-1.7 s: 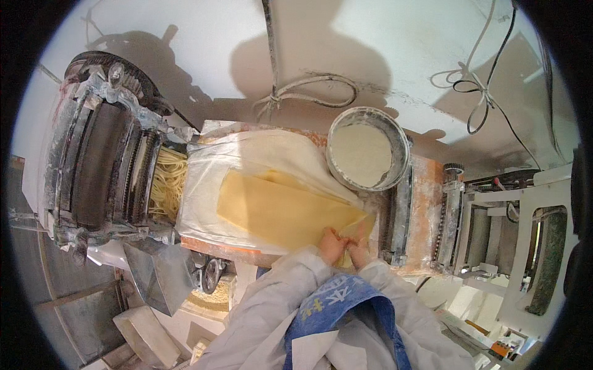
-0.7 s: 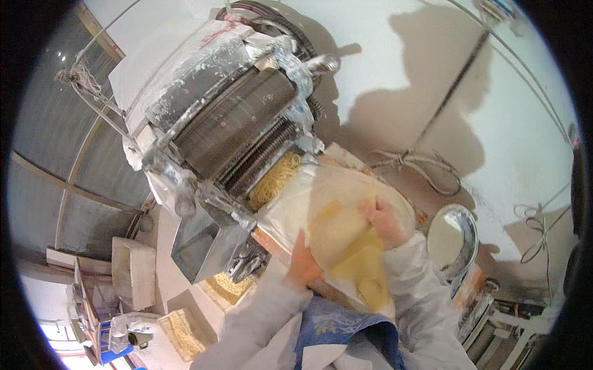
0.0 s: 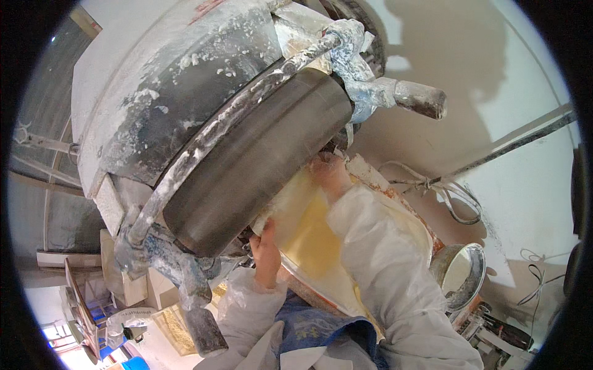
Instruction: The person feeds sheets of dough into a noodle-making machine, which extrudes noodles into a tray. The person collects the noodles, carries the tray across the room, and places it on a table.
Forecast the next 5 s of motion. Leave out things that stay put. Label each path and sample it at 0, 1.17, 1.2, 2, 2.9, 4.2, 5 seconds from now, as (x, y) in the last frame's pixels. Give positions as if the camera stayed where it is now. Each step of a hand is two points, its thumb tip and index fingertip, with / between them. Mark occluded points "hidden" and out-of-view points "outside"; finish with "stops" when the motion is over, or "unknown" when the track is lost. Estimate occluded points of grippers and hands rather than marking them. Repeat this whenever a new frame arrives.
yellow dough sheet: (298, 209) (281, 192) (281, 192) (281, 192) (281, 192) hidden hidden
yellow dough sheet: hidden (368, 288) (369, 289) (346, 249) (365, 274) (310, 205) (310, 205)
left hand: (270, 226)/(272, 221) (369, 328)/(368, 330) (368, 324)/(368, 327) (331, 258)/(326, 261) (344, 302)/(347, 293) (330, 289)/(330, 286) (381, 318)/(384, 308)
right hand: (306, 156)/(309, 163) (407, 318)/(408, 314) (409, 313)/(410, 308) (371, 239)/(376, 234) (401, 260)/(395, 258) (374, 282)/(374, 278) (385, 314)/(382, 313)

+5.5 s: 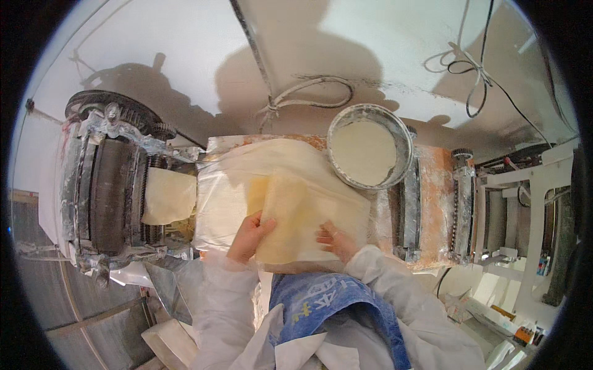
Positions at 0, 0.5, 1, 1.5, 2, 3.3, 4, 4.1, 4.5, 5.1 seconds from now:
yellow dough sheet: (291, 220) (274, 222) (276, 236) (232, 244) (173, 215) (160, 200) (182, 195) stops
yellow dough sheet: hidden hidden hidden hidden hidden (279, 233) (311, 218) stops
left hand: (275, 222)/(280, 215) (271, 230)/(266, 217) (228, 228)/(234, 228) (203, 231)/(215, 226) (194, 245)/(199, 228) (206, 223)/(207, 214) (359, 255)/(352, 247) (360, 260)/(354, 250) (357, 266)/(357, 260) (365, 260)/(363, 258)
right hand: (327, 223)/(319, 228) (295, 229)/(286, 218) (341, 231)/(328, 231) (260, 215)/(256, 182) (200, 185)/(200, 170) (208, 172)/(212, 169) (365, 258)/(363, 261) (366, 260)/(365, 263) (374, 265)/(372, 268) (379, 264)/(378, 267)

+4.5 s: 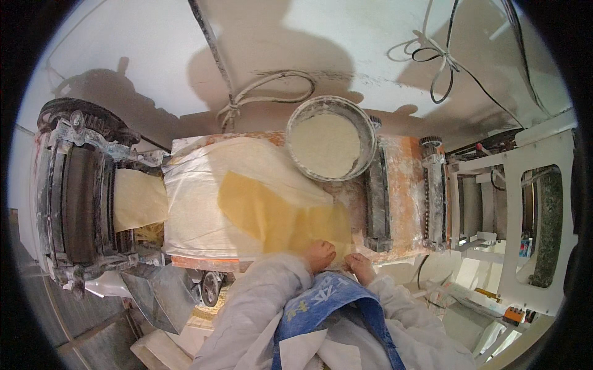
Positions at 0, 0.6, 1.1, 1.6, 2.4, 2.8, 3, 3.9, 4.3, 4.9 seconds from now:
yellow dough sheet: (283, 217) (280, 218) (279, 216) (255, 214) (189, 219) (144, 208) (148, 202) (171, 200) (166, 197) (159, 200)
left hand: (329, 261)/(329, 255) (337, 254)/(334, 252) (343, 256)/(342, 251) (290, 229)/(298, 222) (183, 240)/(189, 234) (154, 238)/(152, 230) (143, 233)/(142, 228) (187, 224)/(192, 217) (195, 222)/(197, 216) (198, 226)/(198, 227)
right hand: (347, 258)/(344, 261) (351, 257)/(350, 259) (356, 257)/(355, 259) (334, 236)/(340, 218) (190, 186)/(198, 190) (138, 166)/(138, 173) (131, 169)/(129, 172) (210, 188)/(212, 184) (198, 186)/(201, 177) unknown

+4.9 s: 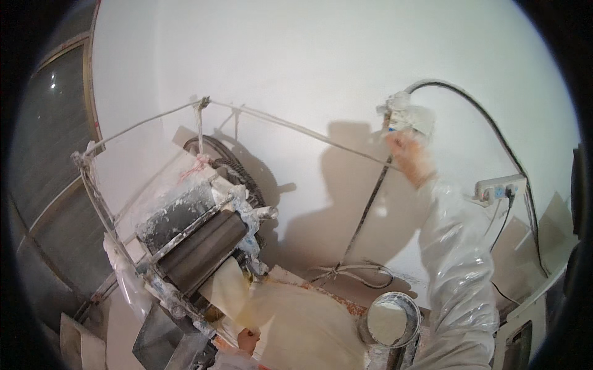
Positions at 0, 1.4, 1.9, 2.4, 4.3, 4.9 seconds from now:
yellow dough sheet: (232, 291) (210, 283) hidden hidden hidden hidden
left hand: (260, 332)/(257, 333) (270, 369)/(263, 364) (271, 367)/(264, 362) (260, 320)/(258, 317) (223, 302)/(222, 304) (226, 306)/(218, 314)

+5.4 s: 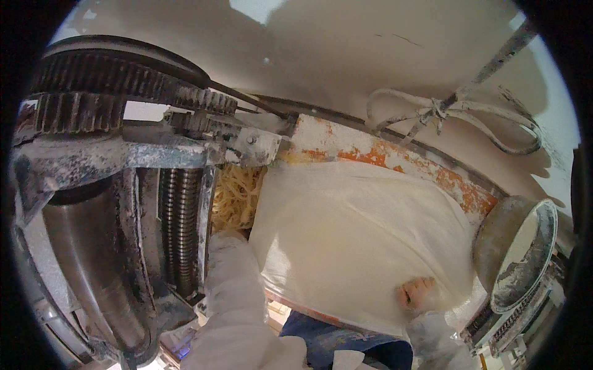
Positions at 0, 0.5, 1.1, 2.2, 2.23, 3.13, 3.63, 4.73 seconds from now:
left hand: (249, 221)/(244, 231) (251, 185)/(244, 190) (242, 192)/(237, 195) (224, 248)/(224, 243) (226, 245)/(227, 241) outside outside (232, 360)/(233, 361)
right hand: (403, 289)/(407, 293) (403, 296)/(409, 300) (402, 291)/(407, 294) (407, 279)/(413, 279) (407, 279)/(413, 279) (409, 260)/(412, 256) (313, 342)/(313, 335) (198, 321)/(203, 318)

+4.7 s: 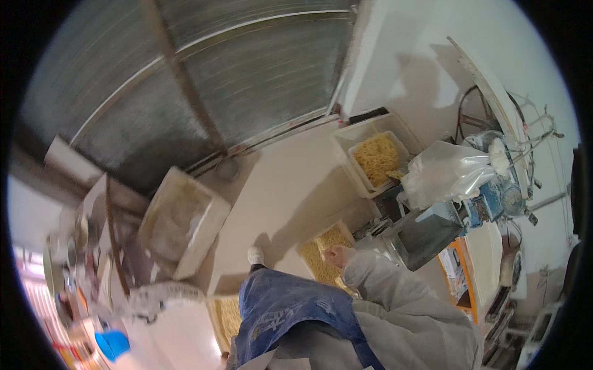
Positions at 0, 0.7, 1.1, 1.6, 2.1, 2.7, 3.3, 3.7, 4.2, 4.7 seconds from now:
bunch of fresh noodles: hidden (407, 173) (407, 173) (413, 194) (391, 180) (381, 172) stops
left hand: (225, 340)/(225, 343) (292, 120)/(287, 124) (357, 140)/(350, 142) (345, 152)/(340, 149) (358, 167)/(353, 162) stops
right hand: (327, 256)/(329, 258) (341, 249)/(341, 252) (380, 173)/(379, 179) (426, 194)/(435, 200) (390, 166)/(396, 169) (409, 195)/(412, 199) (382, 192)/(385, 195) (397, 188)/(400, 189) (374, 183)/(375, 186) (371, 182)/(372, 188)

